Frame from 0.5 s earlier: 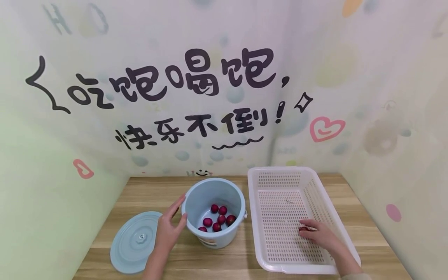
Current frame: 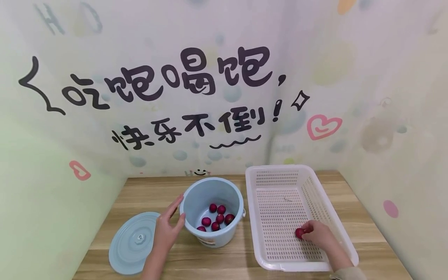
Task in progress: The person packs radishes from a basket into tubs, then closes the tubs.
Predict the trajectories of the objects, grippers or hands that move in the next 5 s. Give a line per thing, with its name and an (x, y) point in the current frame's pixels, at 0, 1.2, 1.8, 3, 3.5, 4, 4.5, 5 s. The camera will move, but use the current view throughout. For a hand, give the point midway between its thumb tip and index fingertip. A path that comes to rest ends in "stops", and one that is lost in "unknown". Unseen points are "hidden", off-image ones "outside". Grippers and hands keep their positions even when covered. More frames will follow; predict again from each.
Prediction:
small red radish: (300, 233) (284, 213) (237, 199) (205, 213) stops
left hand: (184, 205) (184, 205) (183, 204) (177, 194) (141, 196) (122, 219) (112, 234) (109, 238)
right hand: (301, 232) (285, 213) (238, 199) (281, 166) (229, 167) (151, 210) (153, 241) (155, 243)

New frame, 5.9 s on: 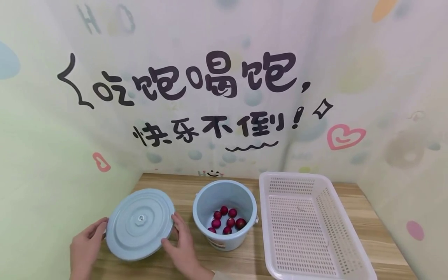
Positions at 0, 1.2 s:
round light blue lid: (141, 222) (211, 201)
left hand: (105, 219) (177, 197)
right hand: (167, 226) (241, 200)

